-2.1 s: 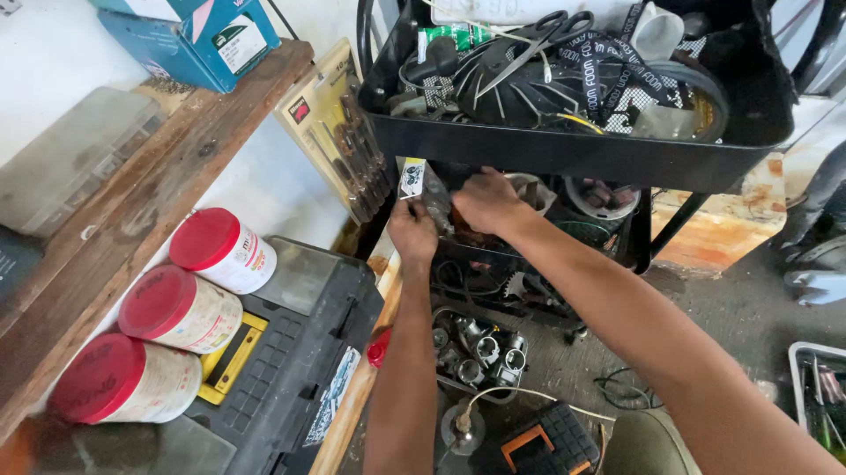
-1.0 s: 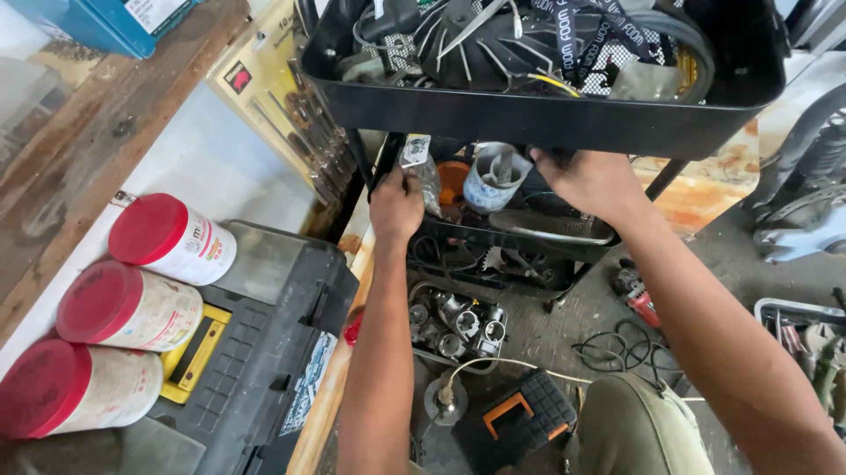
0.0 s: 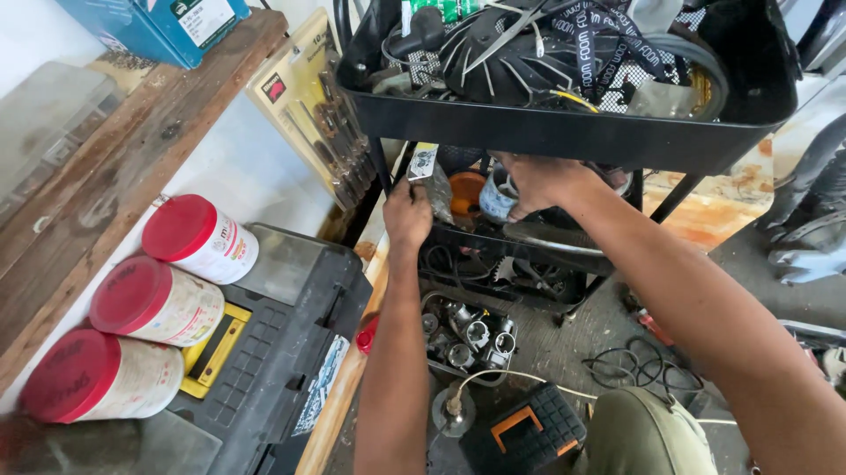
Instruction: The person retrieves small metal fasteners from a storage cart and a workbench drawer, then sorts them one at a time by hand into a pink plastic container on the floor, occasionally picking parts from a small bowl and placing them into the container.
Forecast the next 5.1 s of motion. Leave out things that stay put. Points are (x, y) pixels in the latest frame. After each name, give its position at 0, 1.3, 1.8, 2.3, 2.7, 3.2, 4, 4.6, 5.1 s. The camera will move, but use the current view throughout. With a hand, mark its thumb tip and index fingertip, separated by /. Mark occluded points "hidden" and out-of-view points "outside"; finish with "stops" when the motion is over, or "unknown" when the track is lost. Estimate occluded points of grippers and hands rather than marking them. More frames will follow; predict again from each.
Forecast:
clear parts bag with yellow-white label: (430, 177) (403, 172) (393, 174) (392, 182) (390, 186) (392, 185) (387, 186) (377, 202) (406, 199)
blue-white cup: (500, 195) (499, 195) (483, 183) (479, 183) (479, 183) (479, 183) (479, 183) (479, 183) (501, 197)
orange round lid: (465, 193) (465, 193) (465, 193) (450, 207) (451, 215) (458, 196) (450, 207) (456, 214) (466, 202)
left hand: (419, 186)/(421, 183) (400, 183)/(388, 171) (394, 188)/(386, 176) (390, 195)/(385, 189) (385, 197)/(376, 193) (385, 192)/(380, 191) (383, 198)/(373, 195) (375, 206)/(359, 200) (404, 211)/(386, 204)
right hand: (512, 222)/(494, 147) (505, 199)/(485, 171) (491, 202)/(483, 172) (435, 192)/(434, 170) (441, 198)/(440, 193) (463, 175)/(459, 174) (435, 177)/(437, 180) (440, 201)/(456, 196) (520, 207)/(507, 193)

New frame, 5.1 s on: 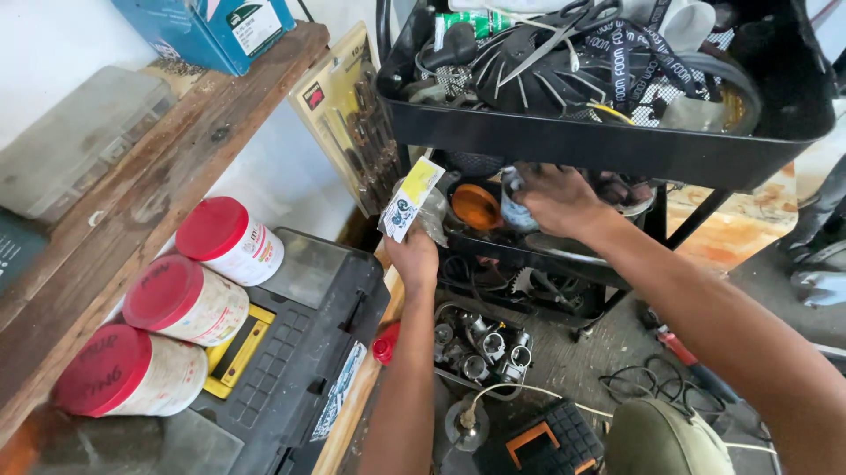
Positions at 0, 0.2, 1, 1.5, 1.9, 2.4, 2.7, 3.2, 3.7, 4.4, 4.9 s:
clear parts bag with yellow-white label: (418, 202) (419, 201) (428, 201) (456, 199) (497, 202) (552, 221) (534, 179) (487, 166) stops
blue-white cup: (518, 202) (484, 194) (499, 184) stops
small curved metal tube: hidden hidden hidden hidden hidden hidden (443, 205) (447, 200) (523, 257) (521, 267) (500, 288)
left hand: (415, 214)/(398, 208) (418, 212)/(403, 209) (417, 208)/(407, 200) (440, 202)/(432, 191) (476, 203)/(463, 193) (515, 210)/(507, 216) (443, 208)/(443, 197) (448, 203)/(447, 195) (518, 270)/(520, 247) (515, 300)/(503, 285) (483, 297)/(482, 289)
right hand: (532, 211)/(519, 197) (496, 204)/(482, 189) (503, 210)/(513, 201) (531, 227)/(522, 221) (526, 247)/(520, 237) (562, 246)/(567, 231) (548, 184)/(556, 173) (507, 198)/(506, 182) (535, 264)/(530, 251) (541, 276)/(540, 267) (521, 303)/(518, 286)

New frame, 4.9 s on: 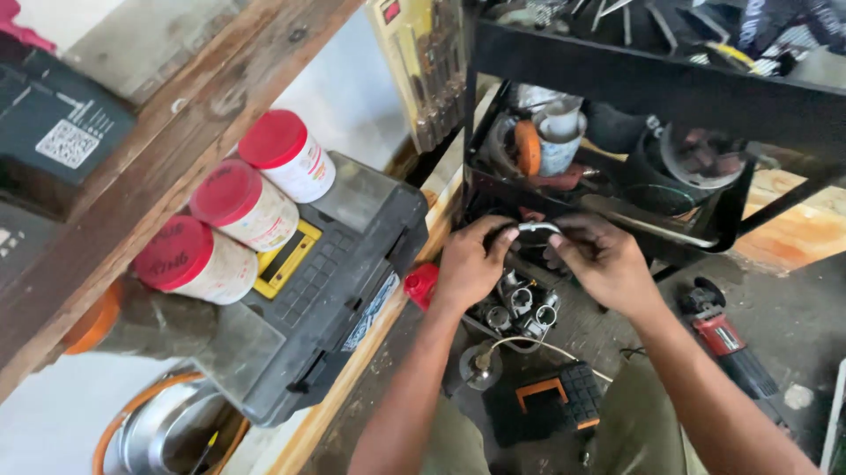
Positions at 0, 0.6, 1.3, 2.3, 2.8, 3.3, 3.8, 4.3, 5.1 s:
small curved metal tube: (534, 228) (480, 306) (483, 330) (467, 328) (362, 300) hidden hidden hidden hidden
left hand: (514, 234)/(515, 226) (472, 308)/(472, 302) (477, 327)/(474, 316) (453, 315)/(450, 305) (361, 315)/(362, 297) unknown
right hand: (553, 247)/(552, 229) (504, 308)/(499, 294) (507, 329)/(499, 316) (492, 341)/(483, 325) (442, 313)/(446, 295) unknown

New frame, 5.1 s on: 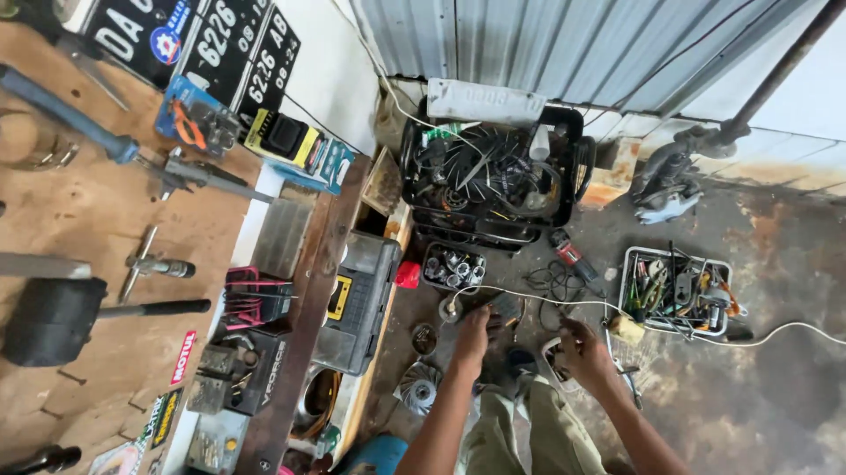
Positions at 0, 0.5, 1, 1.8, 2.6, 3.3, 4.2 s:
black-handled scissors: (481, 162) (481, 162) (482, 164) (396, 207) (151, 64) (115, 59) hidden
left hand: (482, 311)/(495, 312) (490, 228)/(482, 225) (473, 233)/(454, 197) (372, 255)/(375, 253) (147, 237)/(142, 206) (109, 245)/(126, 218) (531, 235)/(514, 210)
right hand: (566, 335)/(564, 325) (546, 232)/(544, 229) (512, 154)/(484, 120) (380, 249)/(395, 180) (89, 68)/(88, 21) (63, 60)/(71, 2) (602, 296)/(601, 289)

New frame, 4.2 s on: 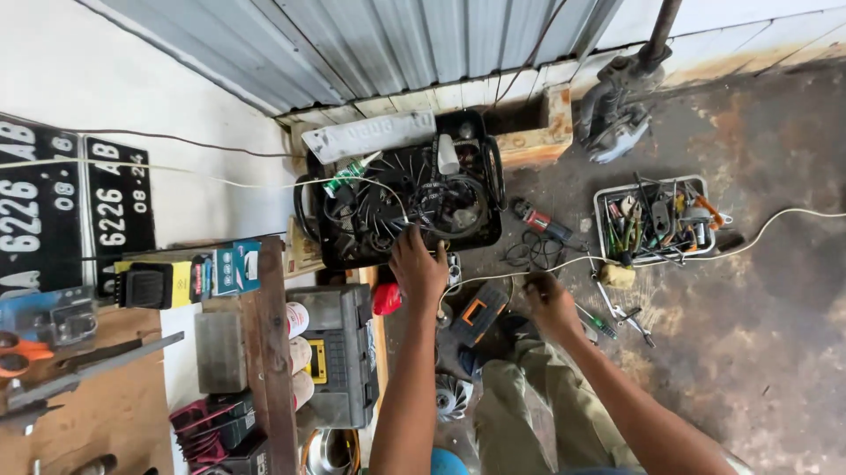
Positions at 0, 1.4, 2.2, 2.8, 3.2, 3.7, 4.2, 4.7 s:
black finned fan wheel: (394, 198) (388, 170) (398, 177) (402, 190) (402, 187) (401, 185) (398, 179) (402, 178)
black lanyard with white lettering: (434, 191) (434, 191) (433, 187) (437, 138) (437, 140) (429, 151) stops
left hand: (443, 246)/(419, 224) (419, 202)/(381, 185) (425, 211)/(386, 193) (424, 219)/(393, 207) (422, 218)/(393, 205) (417, 216)/(390, 199) stops
right hand: (528, 291)/(528, 282) (474, 264)/(472, 246) (452, 200)/(442, 185) (457, 129)/(455, 108) (464, 132)/(459, 105) (459, 161)/(460, 158) (444, 196)/(451, 198) (446, 194)/(450, 191)

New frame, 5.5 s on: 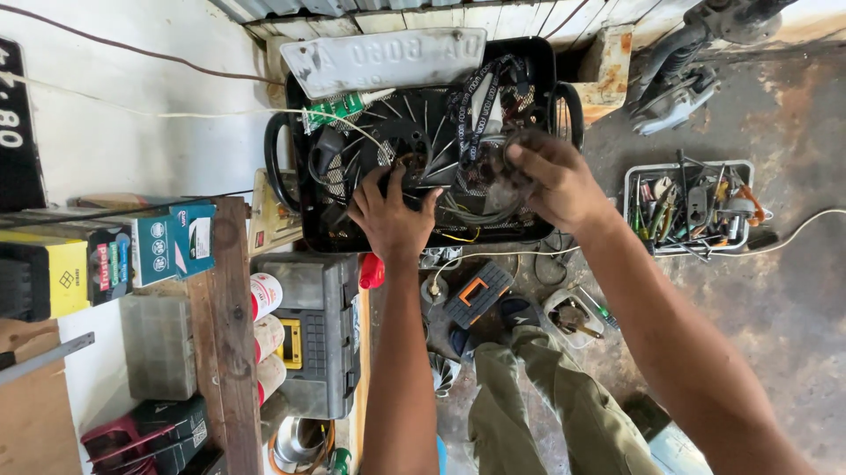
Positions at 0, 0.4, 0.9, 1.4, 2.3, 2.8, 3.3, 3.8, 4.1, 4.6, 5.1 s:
small clear plastic pouch: (505, 189) (492, 196) (487, 167) (490, 157) (501, 142) (491, 184) (492, 200) stops
right hand: (503, 154)/(496, 151) (491, 182)/(489, 176) (490, 160)/(500, 155) (488, 145)/(496, 141) (504, 124)/(515, 122) (503, 175)/(501, 149) (502, 222)/(505, 181) (501, 221)/(504, 196) (493, 217)/(498, 201) (483, 168)/(480, 148) (476, 157)/(475, 147)

